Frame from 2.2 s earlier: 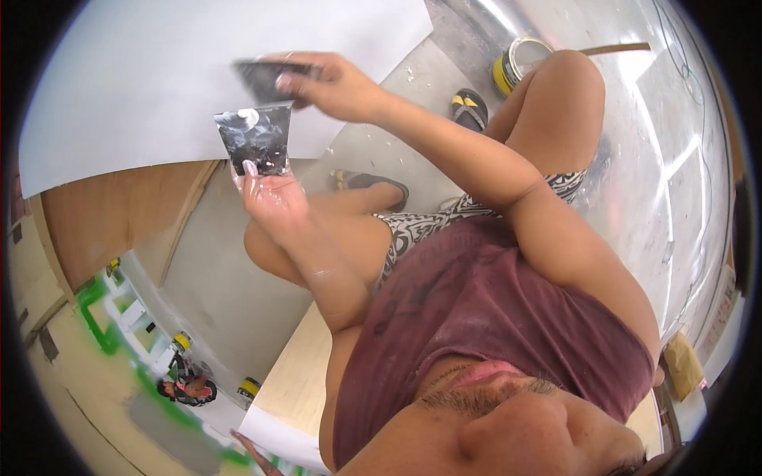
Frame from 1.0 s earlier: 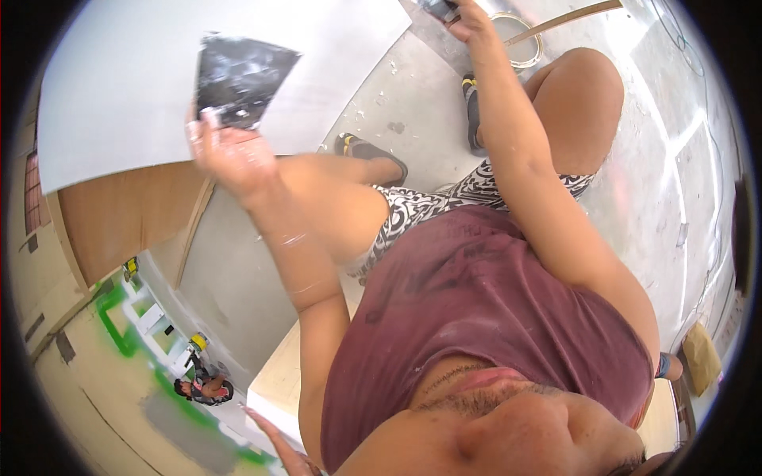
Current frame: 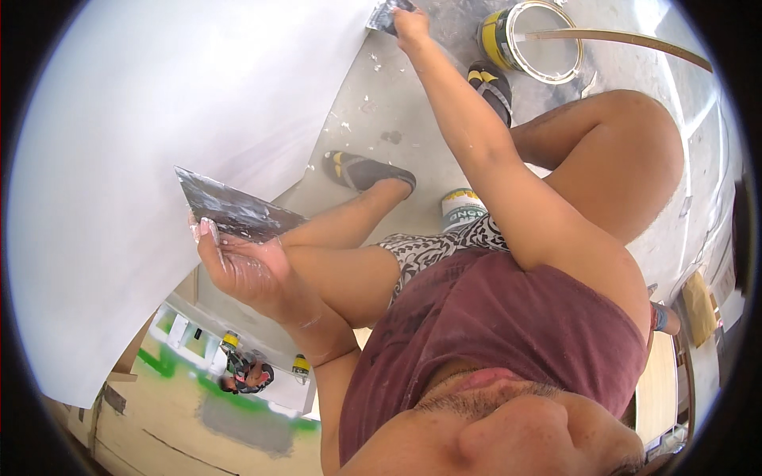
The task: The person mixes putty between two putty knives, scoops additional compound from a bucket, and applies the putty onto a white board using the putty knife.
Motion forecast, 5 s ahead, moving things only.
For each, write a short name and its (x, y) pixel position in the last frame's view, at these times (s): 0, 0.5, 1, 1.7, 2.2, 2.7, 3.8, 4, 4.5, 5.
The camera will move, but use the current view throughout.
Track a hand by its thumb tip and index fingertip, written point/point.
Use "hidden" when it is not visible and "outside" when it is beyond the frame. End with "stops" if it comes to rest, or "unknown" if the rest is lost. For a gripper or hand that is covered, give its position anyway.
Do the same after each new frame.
dark metal putty knife: (233, 212) (237, 212) (236, 209) (236, 225) (237, 215) (235, 218) (219, 178) (208, 182) (244, 180) (243, 187)
dark metal putty knife: (386, 17) (389, 19) (391, 14) (349, 6) (407, 10) (396, 19) (237, 92) (227, 168) (279, 134) (413, 27)
left hand: (203, 225)/(196, 210) (206, 220)/(202, 211) (206, 220)/(202, 209) (205, 234)/(201, 220) (207, 227)/(203, 218) (207, 231)/(201, 213) (205, 210)/(190, 187) (198, 211)/(183, 194) (230, 201)/(217, 178) (208, 218)/(202, 192)
right hand: (391, 15)/(397, 6) (396, 9)/(401, 4) (404, 1)/(402, 1) outside (418, 0)/outside (398, 7)/(405, 5) (250, 93)/(252, 55) (235, 188)/(200, 145) (270, 133)/(263, 103) (415, 20)/(416, 16)

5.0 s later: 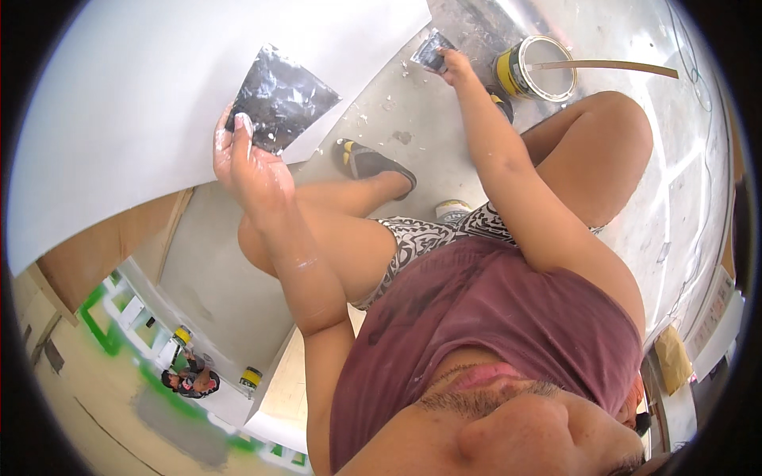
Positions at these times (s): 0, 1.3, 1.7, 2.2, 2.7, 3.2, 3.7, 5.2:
dark metal putty knife: (281, 100) (277, 117) (260, 127) (260, 49) (289, 22) (239, 98) (232, 106) (285, 69)
dark metal putty knife: (432, 51) (418, 62) (377, 24) outside (453, 15) outside (353, 15) (344, 15)
left hand: (238, 114)/(239, 95) (235, 130)/(233, 115) (217, 143)/(219, 127) (236, 64)/(247, 47) (254, 37)/(261, 20) (204, 117)/(205, 94) (187, 137)/(189, 114) (240, 85)/(244, 72)
right hand: (436, 44)/(436, 42) (418, 50)/(422, 49) (378, 22)/(383, 19) outside (461, 28)/outside outside (368, 16)/outside (351, 26)/(347, 3)

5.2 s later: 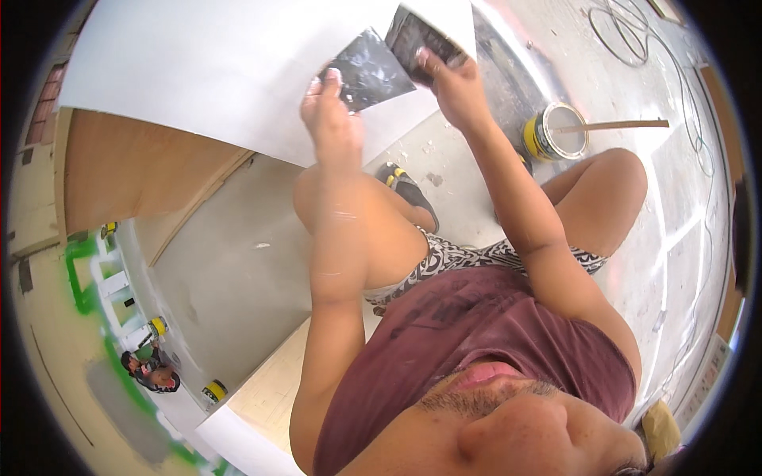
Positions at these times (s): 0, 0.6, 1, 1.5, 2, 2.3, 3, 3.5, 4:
dark metal putty knife: (366, 71) (405, 91) (369, 72) (379, 89) (390, 83) (371, 90) (414, 64) stops
dark metal putty knife: (420, 44) (445, 65) (434, 77) (426, 87) (438, 82) (486, 49) (505, 35) (467, 47) (468, 78)
left hand: (330, 70)/(334, 64) (358, 79)/(371, 69) (338, 78)/(345, 62) (356, 74)/(378, 63) (375, 75)/(392, 68) (379, 77)/(412, 78) (388, 67)/(386, 73) (399, 71)/(380, 70) (398, 73)/(379, 68)
right hand: (424, 52)/(423, 37) (441, 66)/(447, 58) (432, 69)/(433, 66) (427, 82)/(429, 75) (438, 76)/(441, 75) (498, 44)/(488, 39) (513, 39)/(505, 30) (468, 59)/(462, 43) (473, 85)/(464, 61)

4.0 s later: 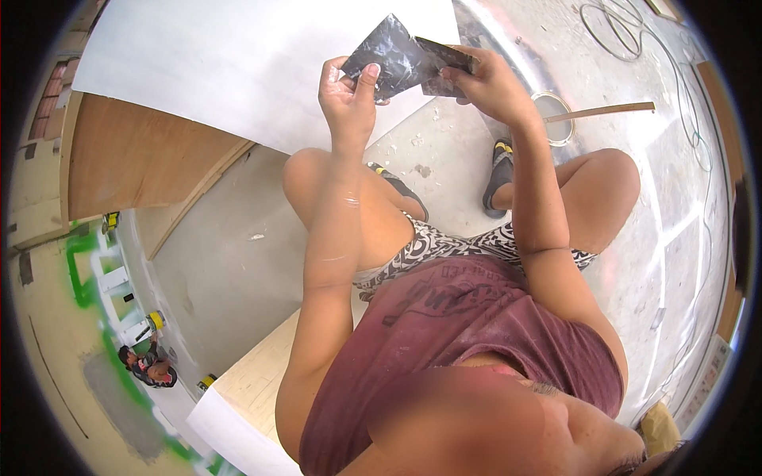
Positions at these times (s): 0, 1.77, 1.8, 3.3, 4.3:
dark metal putty knife: (388, 58) (387, 62) (390, 64) (388, 93) (399, 55)
dark metal putty knife: (443, 67) (440, 69) (439, 72) (430, 84) (443, 59)
left hand: (375, 64)/(359, 61) (379, 66)/(367, 55) (380, 67)/(368, 56) (410, 89)/(428, 99) (373, 55)/(373, 56)
right hand: (447, 73)/(439, 51) (435, 80)/(436, 84) (434, 83)/(436, 86) (425, 69)/(439, 66) (454, 54)/(450, 35)

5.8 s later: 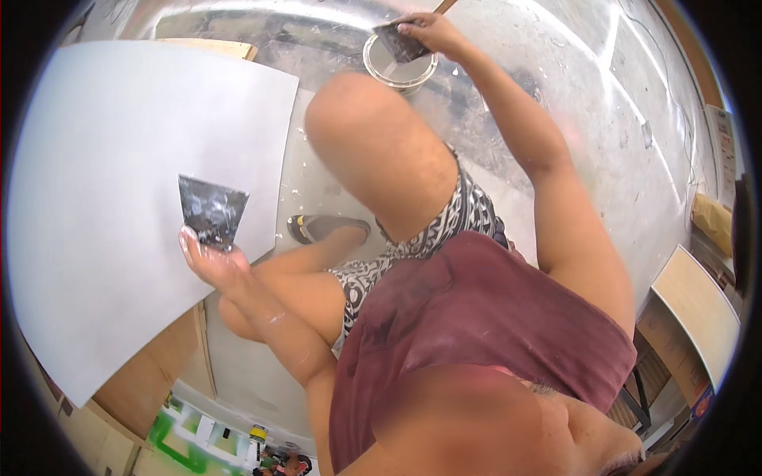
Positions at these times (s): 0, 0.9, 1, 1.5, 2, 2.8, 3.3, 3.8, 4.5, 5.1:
dark metal putty knife: (212, 212) (220, 206) (223, 198) (236, 170) (351, 93) (357, 44) (331, 45) (290, 53) (269, 84) (246, 99)
dark metal putty knife: (402, 40) (407, 38) (407, 38) (410, 36) (405, 17) (401, 38) (361, 8) (335, 20) (277, 50) (252, 66)
left hand: (187, 226)/(192, 219) (188, 225)/(194, 218) (192, 217)/(198, 211) (208, 196)/(215, 185) (336, 98)/(331, 87) (340, 51)/(329, 41) (315, 60)/(299, 49) (276, 74)/(255, 58) (252, 94)/(252, 77) (230, 117)/(225, 99)
right hand: (403, 27)/(401, 24) (399, 74)/(401, 77) (404, 72)/(404, 75) (423, 39)/(412, 29) (426, 26)/(416, 12) (408, 41)/(385, 30) (398, 16)/(374, 2) (352, 58)/(328, 17) (295, 25)/(300, 27) (282, 80)/(265, 31)

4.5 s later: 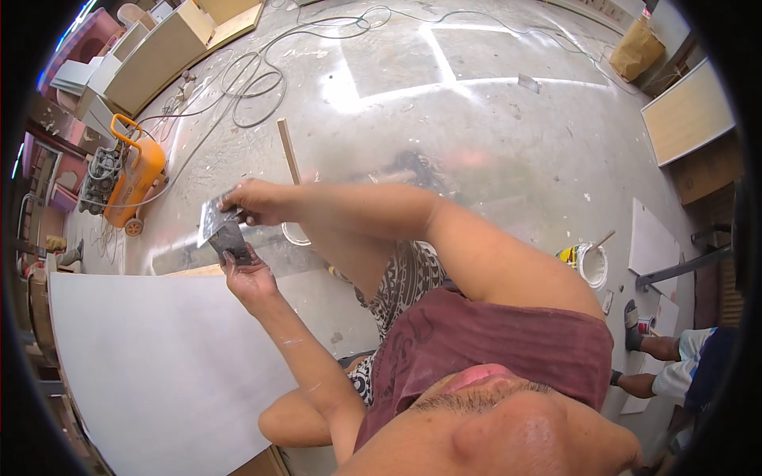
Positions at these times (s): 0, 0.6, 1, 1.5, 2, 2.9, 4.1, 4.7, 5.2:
dark metal putty knife: (231, 245) (221, 257) (223, 249) (226, 234) (220, 247) (222, 245) (220, 278) (217, 342) (207, 377)
dark metal putty knife: (218, 218) (202, 221) (205, 205) (210, 190) (226, 215) (215, 187) (234, 238) (280, 262) (299, 270)
left hand: (223, 254)/(221, 246) (216, 269)/(210, 263) (221, 260)/(211, 253) (222, 249)/(214, 252) (217, 260)/(207, 262) (219, 263)/(212, 261) (220, 286)/(210, 277) (211, 357)/(206, 351) (202, 401)/(200, 400)
right hand: (218, 201)/(222, 201) (217, 222)/(201, 204) (227, 216)/(211, 193) (226, 192)/(213, 176) (238, 217)/(223, 209) (227, 185)/(219, 173) (229, 234)/(224, 218) (184, 205)/(180, 209) (298, 267)/(297, 266)

